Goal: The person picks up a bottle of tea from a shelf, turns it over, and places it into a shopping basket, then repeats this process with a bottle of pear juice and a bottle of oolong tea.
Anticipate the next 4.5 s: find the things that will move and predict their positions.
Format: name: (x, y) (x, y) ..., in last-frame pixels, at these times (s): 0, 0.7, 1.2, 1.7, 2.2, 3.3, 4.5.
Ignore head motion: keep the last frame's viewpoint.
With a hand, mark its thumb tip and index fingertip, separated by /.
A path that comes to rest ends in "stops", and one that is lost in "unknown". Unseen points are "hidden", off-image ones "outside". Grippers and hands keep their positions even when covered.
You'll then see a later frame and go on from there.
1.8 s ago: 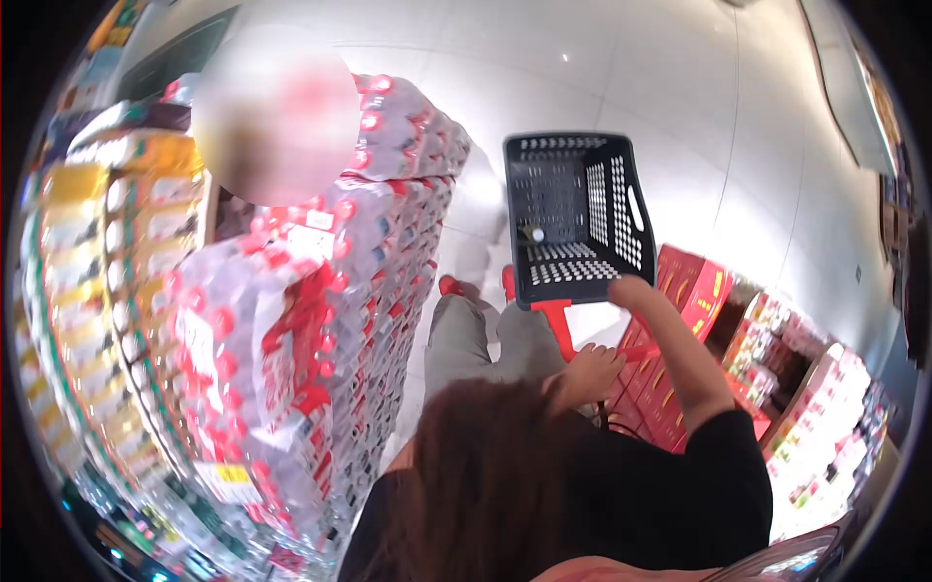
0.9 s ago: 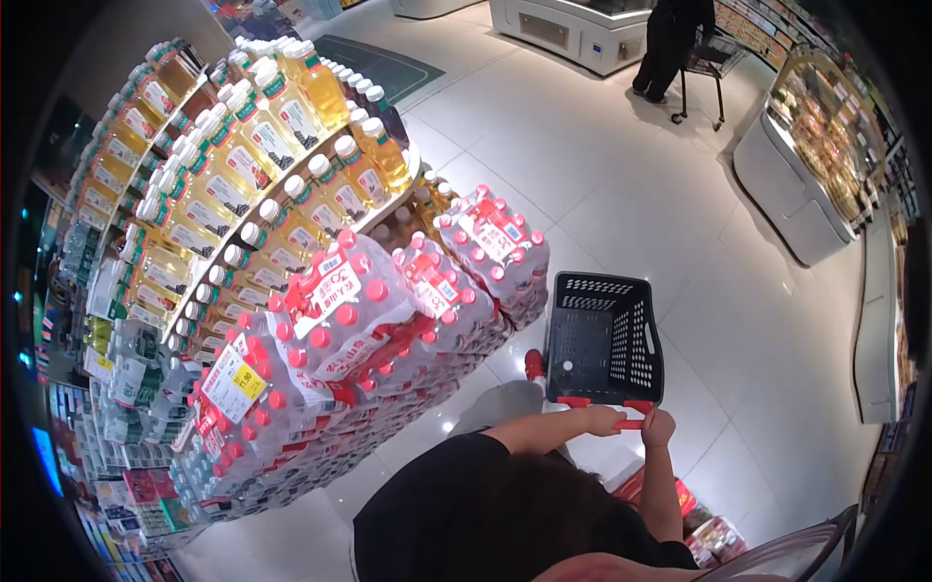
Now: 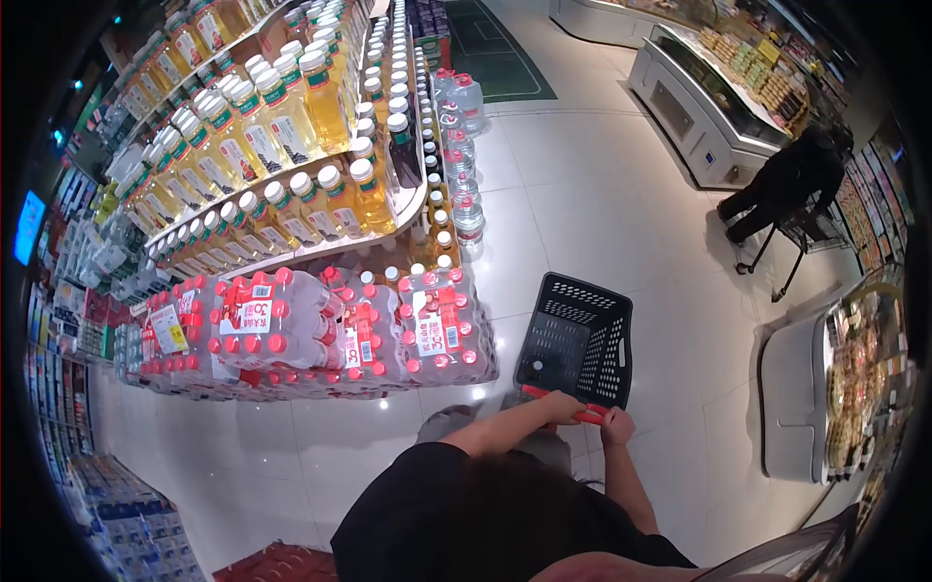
black wheeled shopping basket with red handle: (577, 345) (592, 279) (566, 224) (552, 185) (544, 138) (516, 102) (519, 84)
left hand: (577, 426)/(580, 416) (609, 353)/(601, 316) (604, 290)/(589, 260) (584, 235)/(576, 210) (571, 177)/(563, 159) (544, 120)/(543, 109) (539, 104)/(533, 93)
right hand: (610, 409)/(610, 416) (618, 336)/(626, 326) (606, 272)/(615, 261) (594, 224)/(597, 214) (580, 169)/(582, 164) (557, 119)/(559, 114) (554, 100)/(552, 98)

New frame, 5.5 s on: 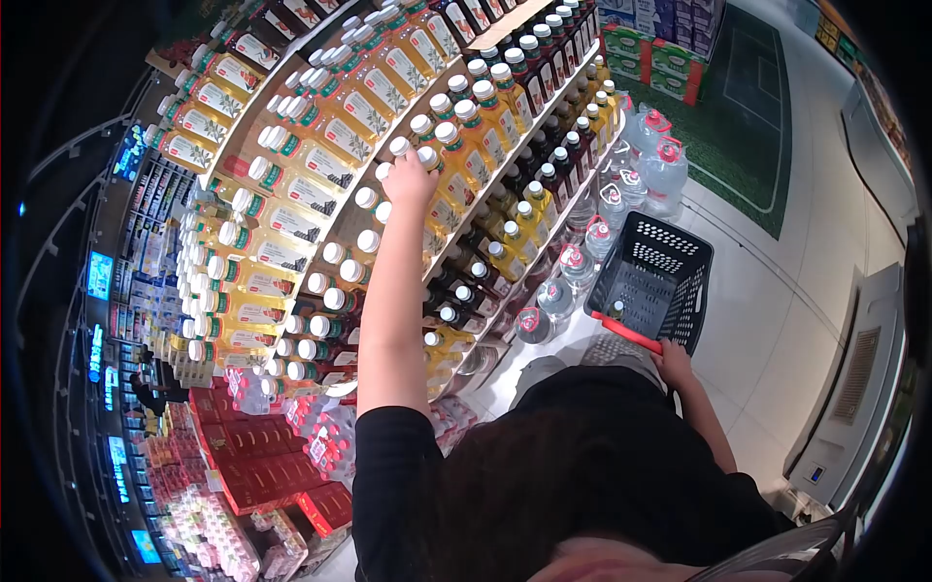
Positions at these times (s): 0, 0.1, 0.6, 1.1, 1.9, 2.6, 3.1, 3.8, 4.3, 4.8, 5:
black wheeled shopping basket with red handle: (651, 284) (652, 285) (655, 284) (652, 283) (643, 305) stops
amber tea bottle with white cap: (430, 212) (430, 212) (428, 208) (420, 217) (495, 276) (516, 269) (497, 283) (505, 292) (507, 298) stops
left hand: (433, 173)/(411, 154) (433, 178)/(410, 161) (429, 193)/(411, 176) (428, 190)/(406, 173) (456, 179)/(455, 176) (486, 300)/(463, 233) (510, 312)/(447, 259) (472, 327)/(446, 260) (475, 340)/(446, 276) (479, 344)/(449, 284) (479, 345)/(450, 287)
right hand: (652, 356)/(661, 345) (652, 357)/(661, 346) (653, 356)/(662, 346) (652, 356)/(663, 347) (521, 336)/(507, 272) (528, 342)/(531, 267) (513, 351)/(525, 276) (520, 365)/(521, 285) (520, 373)/(508, 291) stops

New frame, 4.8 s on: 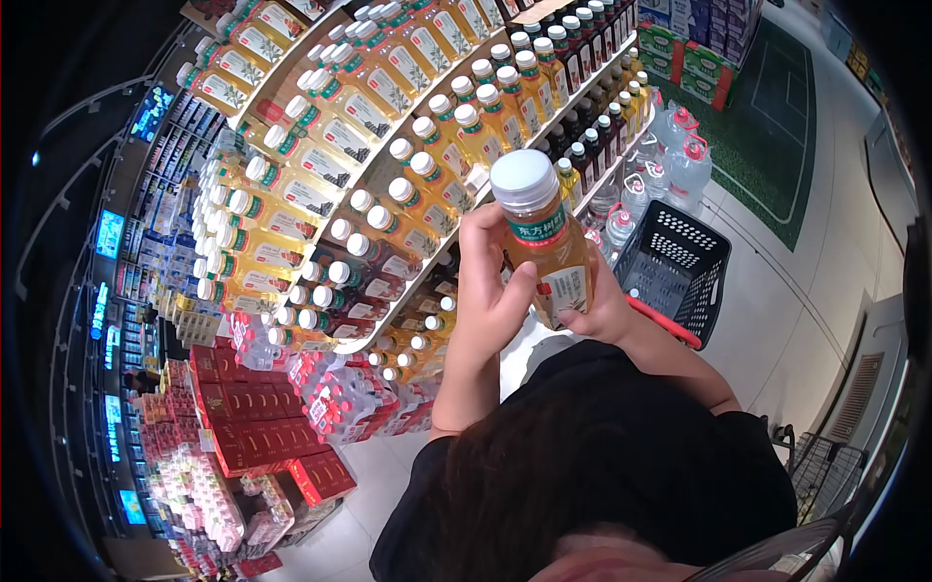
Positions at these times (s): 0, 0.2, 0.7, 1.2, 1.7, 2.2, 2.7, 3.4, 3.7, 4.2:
amber tea bottle with white cap: (548, 247) (547, 247) (549, 244) (554, 243) (598, 253) (563, 236) (571, 241) (564, 245) (562, 247) (569, 244)
left hand: (530, 267)/(506, 200) (529, 268)/(507, 204) (534, 261)/(511, 201) (544, 246)/(515, 190) (565, 245)/(573, 194) (543, 210)/(540, 182) (551, 215)/(546, 186) (540, 212)/(543, 191) (537, 215)/(539, 193) unknown
right hand: (559, 318)/(552, 232) (558, 319)/(550, 234) (559, 312)/(552, 234) (577, 305)/(548, 248) (628, 259)/(574, 308) (621, 268)/(548, 257) (619, 287)/(555, 255) (605, 283)/(548, 255) (606, 290)/(548, 255) (606, 326)/(557, 255)

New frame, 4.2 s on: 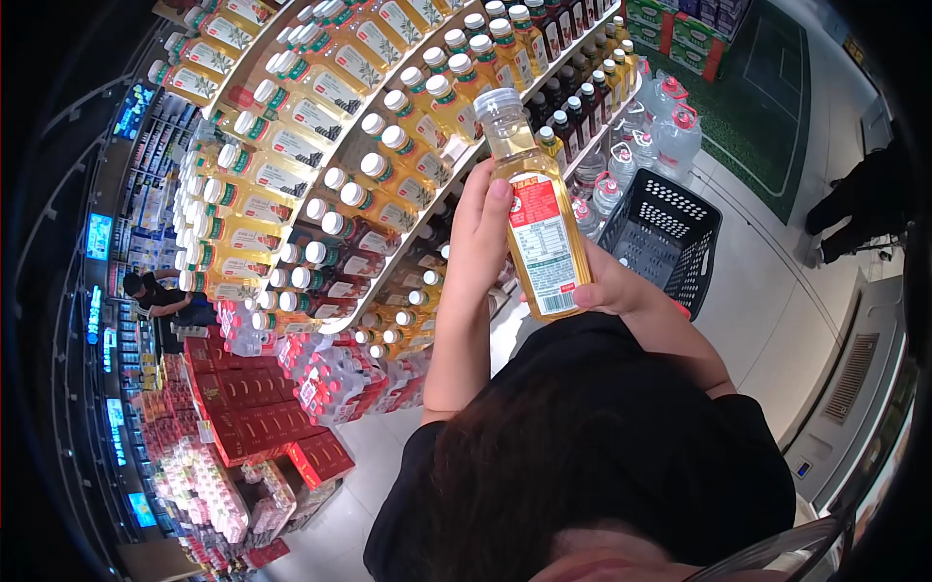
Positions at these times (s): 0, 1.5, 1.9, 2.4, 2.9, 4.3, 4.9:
black wheeled shopping basket with red handle: (660, 242) (660, 242) (660, 242) (660, 242) (660, 242) (646, 241) (637, 293)
amber tea bottle with white cap: (536, 211) (550, 201) (546, 202) (544, 206) (608, 237) (646, 274) (628, 282)
right hand: (576, 298)/(526, 223) (573, 252)/(537, 213) (567, 259)/(539, 210) (567, 273)/(577, 197) (613, 249)/(622, 218) (643, 286)/(654, 279) (624, 301)/(630, 298)

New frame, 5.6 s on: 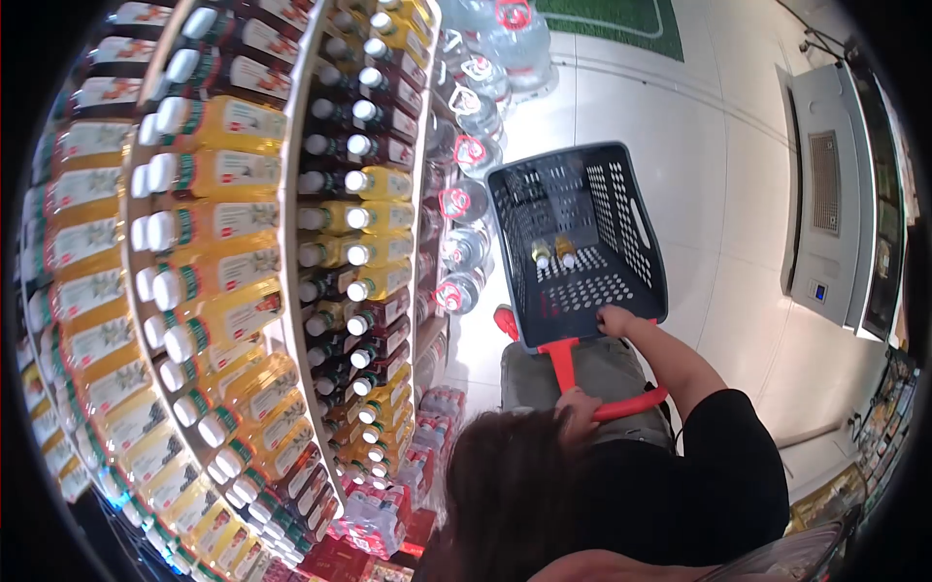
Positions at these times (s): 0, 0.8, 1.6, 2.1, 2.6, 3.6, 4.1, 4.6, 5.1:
black wheeled shopping basket with red handle: (575, 244) (570, 323) (555, 330) (540, 336) (533, 338) (433, 530) stops
dark tea bottle with camel label: (296, 501) (296, 501) (296, 501) (296, 501) (299, 527) (369, 536) (366, 529) stops
left hand: (596, 422)/(595, 411) (540, 374)/(530, 354) (464, 453)/(460, 446) (322, 521)/(312, 519) (292, 542)/(278, 550) (318, 566)/(308, 547) (349, 558)/(333, 531) (354, 555)/(332, 528) (347, 551)/(334, 534)
right hand: (598, 329)/(599, 320) (573, 372)/(575, 357) (537, 362)/(544, 337) (534, 363)/(541, 352) (536, 366)/(542, 356) (400, 550)/(365, 520) (394, 553)/(361, 522) stops

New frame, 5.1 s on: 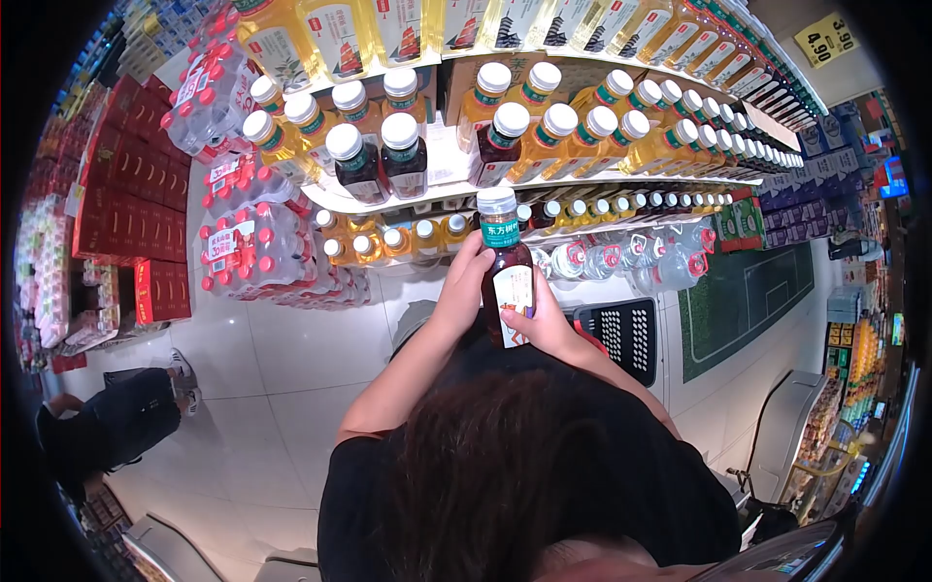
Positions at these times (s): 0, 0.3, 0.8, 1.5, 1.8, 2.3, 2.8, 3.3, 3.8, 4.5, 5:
dark tea bottle with camel label: (507, 272) (505, 275) (508, 275) (492, 282) (485, 283) (479, 280) (491, 279) (494, 282) (495, 287) stops
left hand: (489, 254)/(504, 232) (485, 244)/(503, 233) (493, 245)/(508, 230) (473, 242)/(494, 244) (461, 244)/(494, 255) (450, 242)/(487, 251) (469, 243)/(496, 248) (467, 246)/(497, 252) (477, 258)/(497, 247) stops
right hand: (500, 313)/(510, 264) (499, 317)/(509, 266) (502, 317)/(513, 268) (530, 293)/(526, 262) (573, 135)/(563, 99) (545, 122)/(542, 102) (547, 125)/(541, 103) (548, 129)/(541, 106) (510, 190)/(504, 167) (482, 221)/(467, 206) (494, 230)/(477, 204)

